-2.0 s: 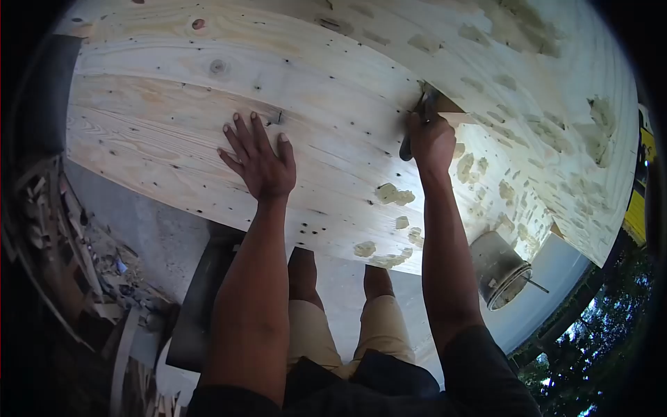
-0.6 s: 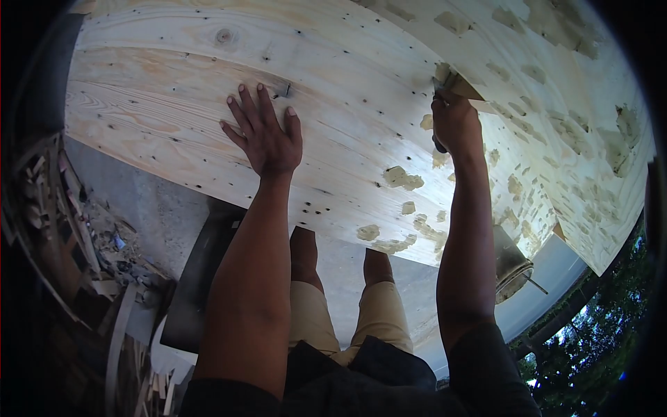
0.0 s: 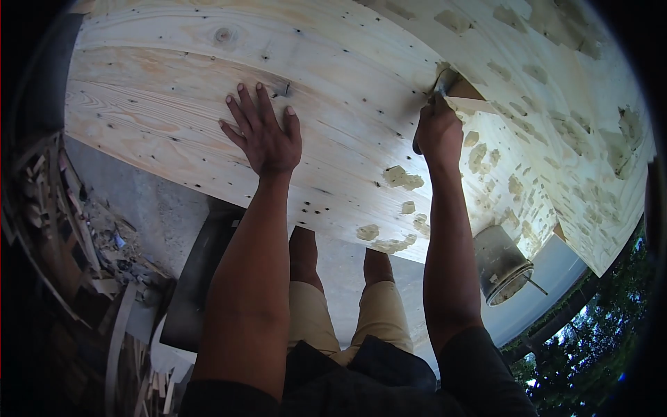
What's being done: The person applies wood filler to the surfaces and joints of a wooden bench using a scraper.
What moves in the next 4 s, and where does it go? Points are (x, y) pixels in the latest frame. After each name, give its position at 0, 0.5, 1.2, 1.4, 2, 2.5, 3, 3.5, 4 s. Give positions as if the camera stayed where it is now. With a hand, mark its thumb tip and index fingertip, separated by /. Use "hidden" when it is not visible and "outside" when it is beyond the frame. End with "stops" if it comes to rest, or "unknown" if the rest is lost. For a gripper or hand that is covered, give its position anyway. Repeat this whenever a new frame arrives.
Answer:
metal putty scraper: (435, 104) (441, 100) (443, 93) (438, 100) (441, 96) (431, 129) (426, 131) (430, 128) (427, 124)
right hand: (432, 105)/(436, 97) (441, 99)/(446, 88) (442, 89)/(448, 80) (438, 99)/(440, 89) (439, 94)/(442, 85) (432, 125)/(434, 115) (421, 129)/(425, 110) (427, 130)/(429, 115) (420, 127)/(422, 109)

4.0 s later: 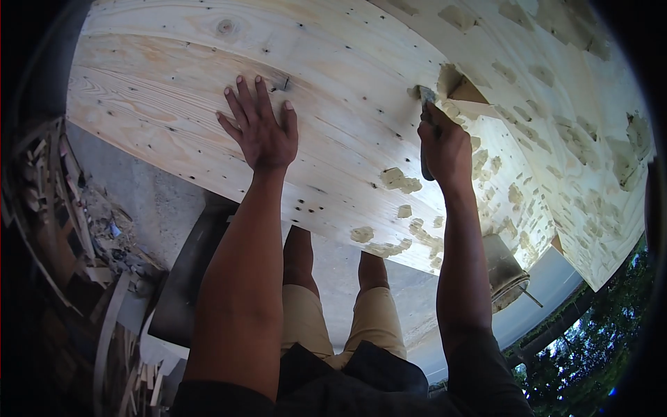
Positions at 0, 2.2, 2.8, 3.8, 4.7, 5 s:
metal putty scraper: (427, 125) (401, 170) (425, 177) (417, 175) (429, 302) (434, 316)
right hand: (421, 128)/(424, 110) (406, 184)/(400, 163) (431, 195)/(426, 173) (425, 198)/(420, 177) (428, 309)/(432, 296) (435, 315)/(435, 306)

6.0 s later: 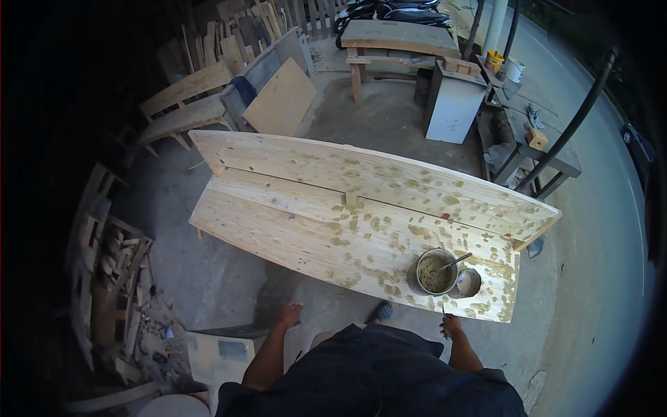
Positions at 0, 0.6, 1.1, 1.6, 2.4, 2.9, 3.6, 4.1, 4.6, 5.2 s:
metal putty scraper: (444, 319) (406, 316) (414, 346) (414, 354) (416, 359) (412, 352) stops
left hand: (301, 305)/(296, 301) (261, 333)/(259, 327) (258, 361)/(245, 350) (261, 362)/(245, 349) (259, 359)/(240, 343) (259, 359)/(242, 342) (259, 355)/(238, 338) (258, 351)/(238, 338) stops
right hand: (443, 317)/(442, 314) (404, 314)/(404, 308) (410, 343)/(411, 340) (411, 352)/(412, 348) stops

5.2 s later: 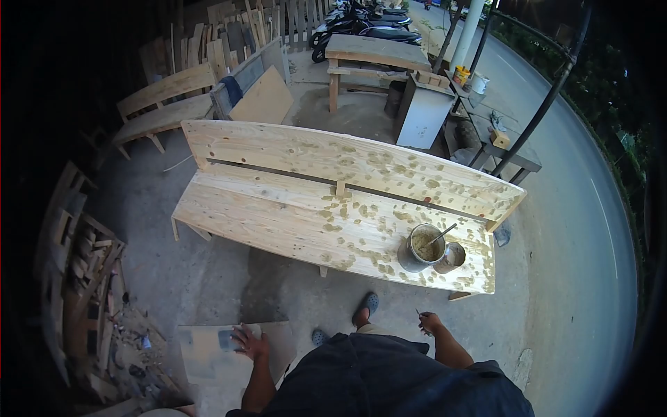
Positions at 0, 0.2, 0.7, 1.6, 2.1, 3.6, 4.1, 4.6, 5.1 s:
left hand: (264, 334)/(241, 324) (255, 334)/(238, 328) (235, 351)/(219, 355) (227, 366)/(211, 367) (229, 357)/(215, 366) stops

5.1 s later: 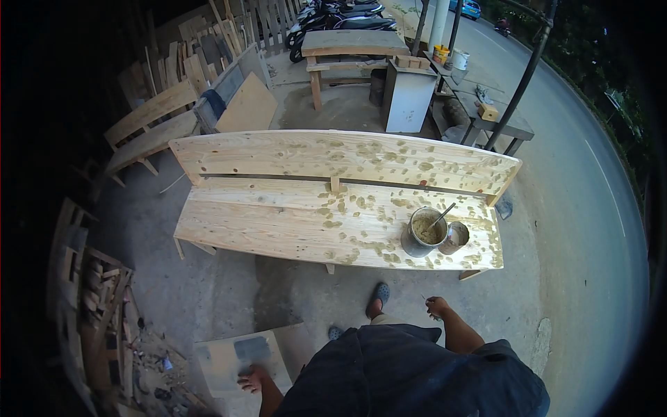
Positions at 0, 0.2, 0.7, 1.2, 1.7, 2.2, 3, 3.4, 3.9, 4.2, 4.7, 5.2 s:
metal putty scraper: (428, 304) (429, 303) (429, 303) (430, 302) (430, 303) (429, 302) hidden hidden hidden hidden (436, 288) (440, 294)
right hand: (425, 302)/(425, 302) (425, 302)/(425, 301) (425, 301)/(425, 300) (425, 301)/(425, 301) (425, 302)/(425, 301) (425, 302)/(424, 301) (434, 286)/(432, 286) (432, 278)/(433, 281) (428, 276)/(430, 278) (426, 275)/(427, 277) (429, 283)/(427, 279) (435, 291)/(435, 289)

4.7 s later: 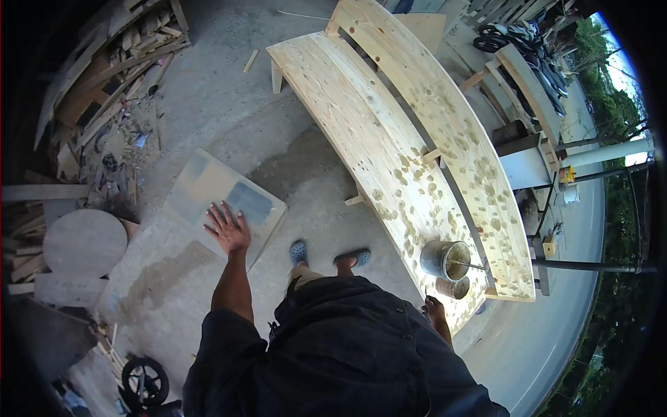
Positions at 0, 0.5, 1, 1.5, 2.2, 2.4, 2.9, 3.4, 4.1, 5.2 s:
metal putty scraper: (424, 308) (420, 314) (415, 311) (407, 315) (378, 360) (383, 372) (374, 387) (360, 391) (415, 375) (454, 300)
small round brown container: (453, 287) (453, 287) (453, 287) (453, 287) (453, 287) (453, 287) (453, 287) (453, 287) (451, 284) (467, 276)
left hand: (239, 214)/(221, 202) (240, 212)/(222, 202) (239, 209)/(220, 202) (271, 198)/(256, 181) (313, 236)/(313, 223) (315, 251)/(312, 242) (375, 301)/(371, 288) (412, 311)/(403, 302) (453, 291)/(446, 293) (484, 297)/(477, 300)
right hand: (425, 299)/(425, 295) (421, 308)/(420, 306) (416, 307)/(414, 305) (408, 312)/(406, 311) (380, 359)/(377, 357) (386, 369)/(383, 366) (378, 386)/(376, 383) (366, 390)/(363, 387) (418, 374)/(413, 373) (451, 304)/(452, 301)

